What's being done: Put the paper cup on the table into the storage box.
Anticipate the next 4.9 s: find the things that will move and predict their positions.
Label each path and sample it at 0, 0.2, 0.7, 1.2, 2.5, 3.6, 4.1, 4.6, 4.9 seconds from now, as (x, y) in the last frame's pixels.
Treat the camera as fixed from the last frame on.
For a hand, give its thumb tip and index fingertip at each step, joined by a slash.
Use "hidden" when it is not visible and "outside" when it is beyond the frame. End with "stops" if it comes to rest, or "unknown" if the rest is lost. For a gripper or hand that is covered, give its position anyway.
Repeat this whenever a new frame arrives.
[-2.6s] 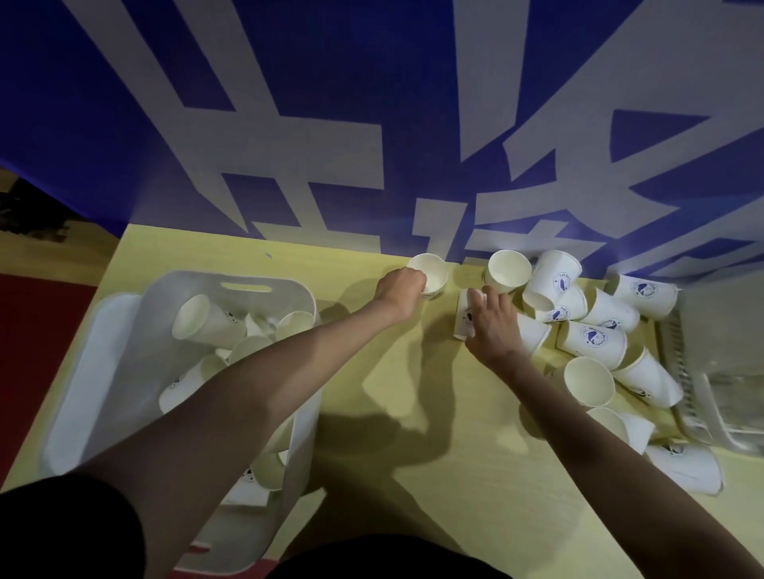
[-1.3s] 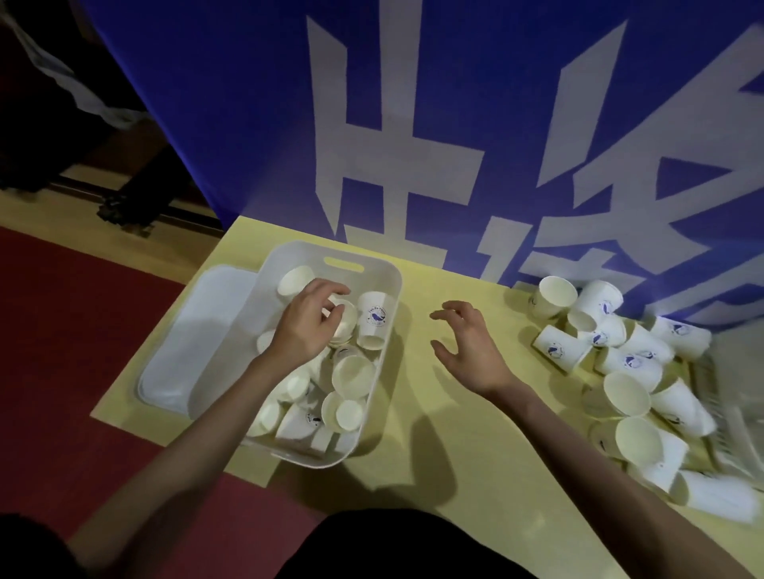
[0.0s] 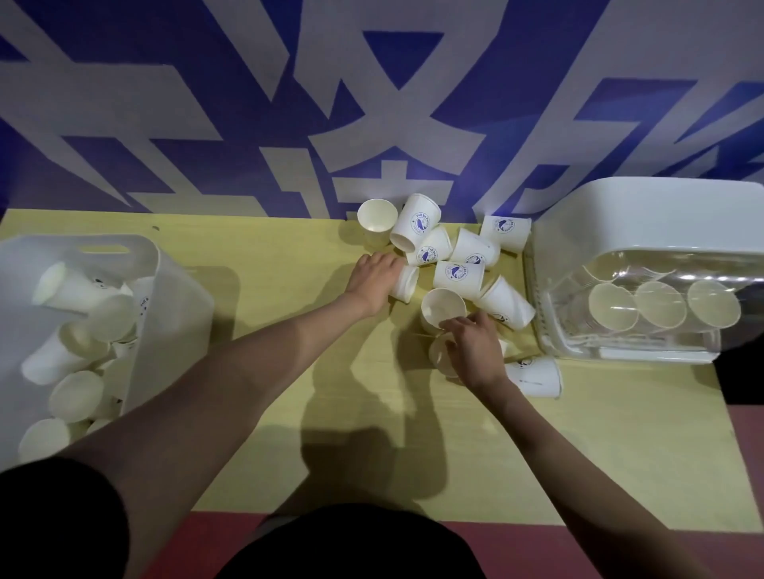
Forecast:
white paper cup: (400, 282) (392, 298) (165, 314) (14, 438) (6, 437) stops
white paper cup: (443, 310) (439, 315) (268, 308) (49, 359) hidden hidden hidden hidden hidden
white paper cup: (445, 353) (438, 361) (288, 361) (80, 419) hidden hidden hidden hidden hidden
white paper cup: (376, 221) (376, 221) (376, 221) (376, 221) (377, 219) (43, 293) stops
white paper cup: (415, 222) (415, 222) (415, 222) (415, 222) (414, 222) (95, 325) (90, 329) stops
white paper cup: (504, 349) (504, 349) (504, 349) (504, 349) (504, 349) (504, 349) (504, 349) (481, 358) (486, 361)
left hand: (378, 291)/(397, 266) (381, 310)/(383, 284) (185, 337)/(114, 296) outside (365, 245)/(372, 225) outside/(2, 283) (239, 269)/(252, 255) (412, 265)/(420, 224) (417, 260)/(422, 229)
right hand: (459, 355)/(446, 337) (449, 344)/(442, 344) (289, 337)/(285, 333) (62, 389)/(69, 383) (404, 241)/(427, 193) (79, 351)/(92, 279) (377, 335)/(379, 306) (469, 355)/(522, 347) (471, 357)/(515, 366)

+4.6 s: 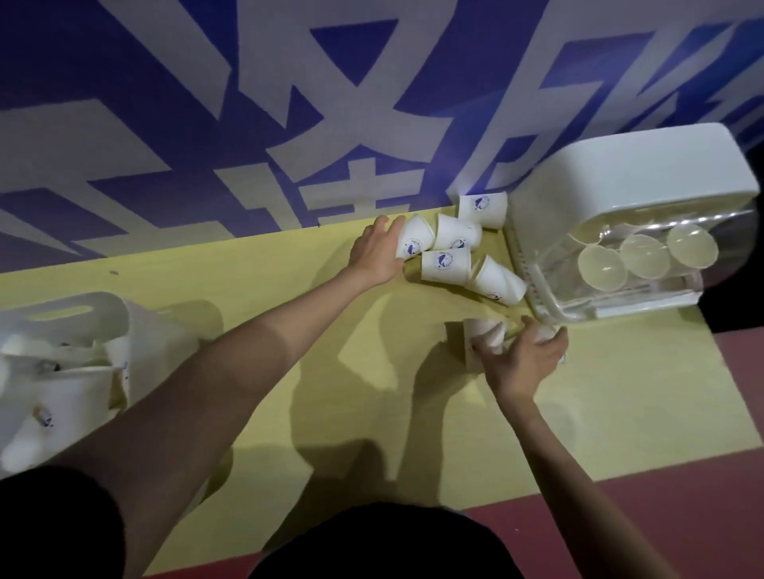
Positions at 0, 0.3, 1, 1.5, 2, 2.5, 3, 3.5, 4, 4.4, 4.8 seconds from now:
white paper cup: (412, 239) (416, 237) (382, 304) (106, 371) outside hidden hidden hidden hidden hidden hidden
white paper cup: (483, 340) (489, 340) (488, 350) (273, 380) (43, 503) (79, 459) stops
white paper cup: (546, 340) (547, 350) (538, 354) (312, 330) (79, 405) (78, 392) stops
white paper cup: (446, 265) (446, 265) (446, 265) (446, 265) (446, 265) (446, 265) (446, 265) (452, 264) (423, 286) (223, 332) outside
white paper cup: (498, 282) (498, 282) (498, 282) (498, 282) (498, 282) (498, 282) (498, 282) (489, 276) (466, 318) (328, 360) (89, 336)
left hand: (399, 262)/(399, 219) (402, 255)/(401, 222) (391, 322)/(355, 294) (142, 389)/(77, 366) outside outside (257, 314)/(247, 281) (434, 282)/(442, 245) (419, 306)/(406, 278) (239, 367)/(197, 333) outside
right hand: (474, 342)/(524, 324) (475, 343)/(518, 342) (474, 353)/(493, 359) (248, 427)/(267, 383) outside (110, 457)/(107, 455) (404, 341)/(394, 331) (488, 311)/(504, 261) (458, 338)/(480, 306) (319, 399)/(327, 348) (16, 412)/(75, 322)

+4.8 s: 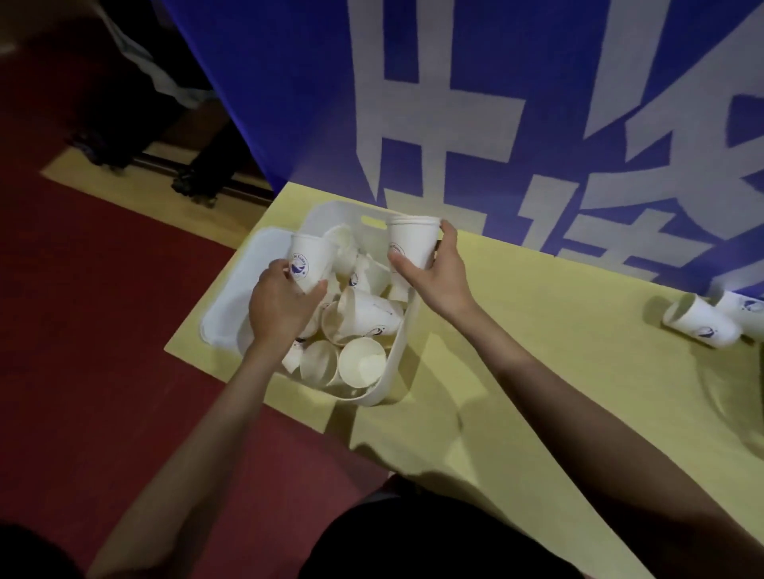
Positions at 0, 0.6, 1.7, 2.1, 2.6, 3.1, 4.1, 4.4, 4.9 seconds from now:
white paper cup: (413, 241) (386, 241) stops
white paper cup: (702, 321) (702, 321) (705, 323) (657, 324) (600, 318) (494, 356) (297, 348) (284, 350) (284, 350)
white paper cup: (743, 313) (743, 313) (743, 313) (743, 312) (687, 329) (544, 412) (365, 346) (371, 342) (400, 315)
left hand: (326, 280)/(292, 266) (326, 272)/(305, 255) (686, 339)/(705, 295) (656, 339)/(648, 305) (615, 335)/(595, 292) (519, 372)/(482, 332) (275, 312)/(276, 302) (254, 310)/(262, 302) (219, 331)/(222, 319)
right hand: (389, 256)/(433, 225) (411, 238)/(426, 209) (761, 393)/outside (748, 332)/(757, 304) (693, 332)/(708, 316) (539, 408)/(559, 387) (325, 320)/(340, 312) (337, 319)/(346, 312) (300, 317)/(301, 304)

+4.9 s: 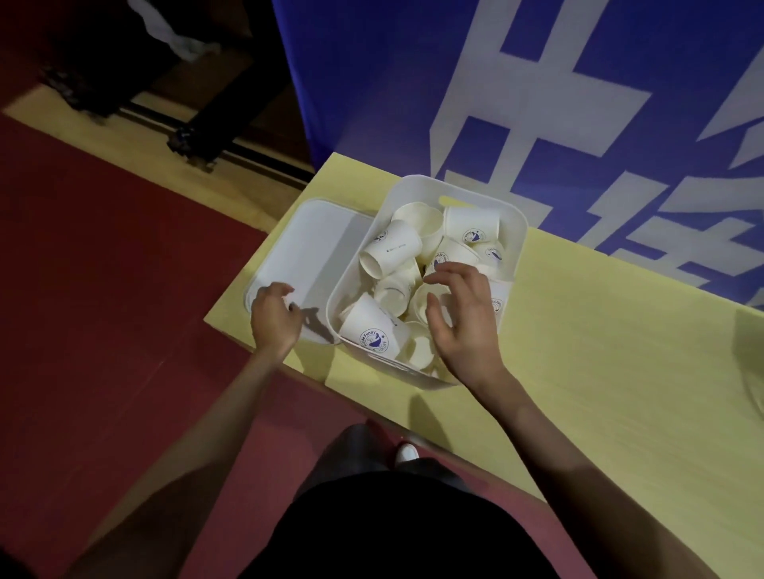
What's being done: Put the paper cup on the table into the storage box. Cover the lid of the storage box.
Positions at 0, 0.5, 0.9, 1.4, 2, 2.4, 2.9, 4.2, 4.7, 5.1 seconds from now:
white plastic storage box lid: (309, 265) (302, 262) (299, 262) (260, 251) (278, 89) (398, 186) (447, 271) (424, 270) stops
left hand: (291, 304)/(292, 292) (312, 349)/(318, 331) (274, 354)/(303, 340) (270, 305)/(280, 299) (247, 114)/(244, 137) (314, 147)/(313, 129) (376, 256)/(364, 279) (348, 278)/(340, 283) (349, 278)/(344, 280) (371, 218)/(362, 228)
right hand: (432, 295)/(425, 282) (410, 308)/(408, 292) (404, 323)/(405, 301) (401, 320)/(398, 297) (421, 265)/(464, 231) (484, 229)/(470, 235) (529, 282)/(522, 293) (491, 275)/(513, 275) (490, 276)/(518, 275) (476, 272)/(513, 255)

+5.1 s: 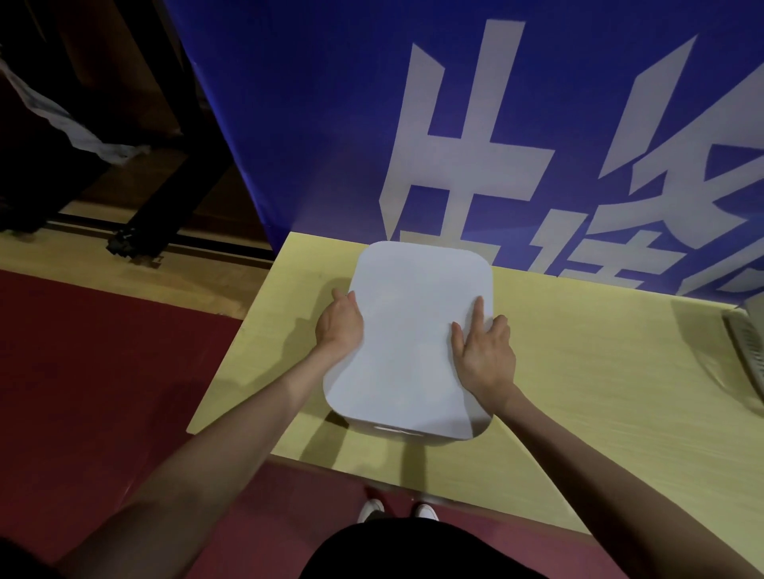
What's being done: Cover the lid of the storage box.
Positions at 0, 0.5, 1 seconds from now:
left hand: (348, 292)/(340, 302) (380, 286)/(370, 258) (391, 281)/(381, 250)
right hand: (457, 323)/(485, 300) (441, 313)/(465, 299) (444, 278)/(469, 253)

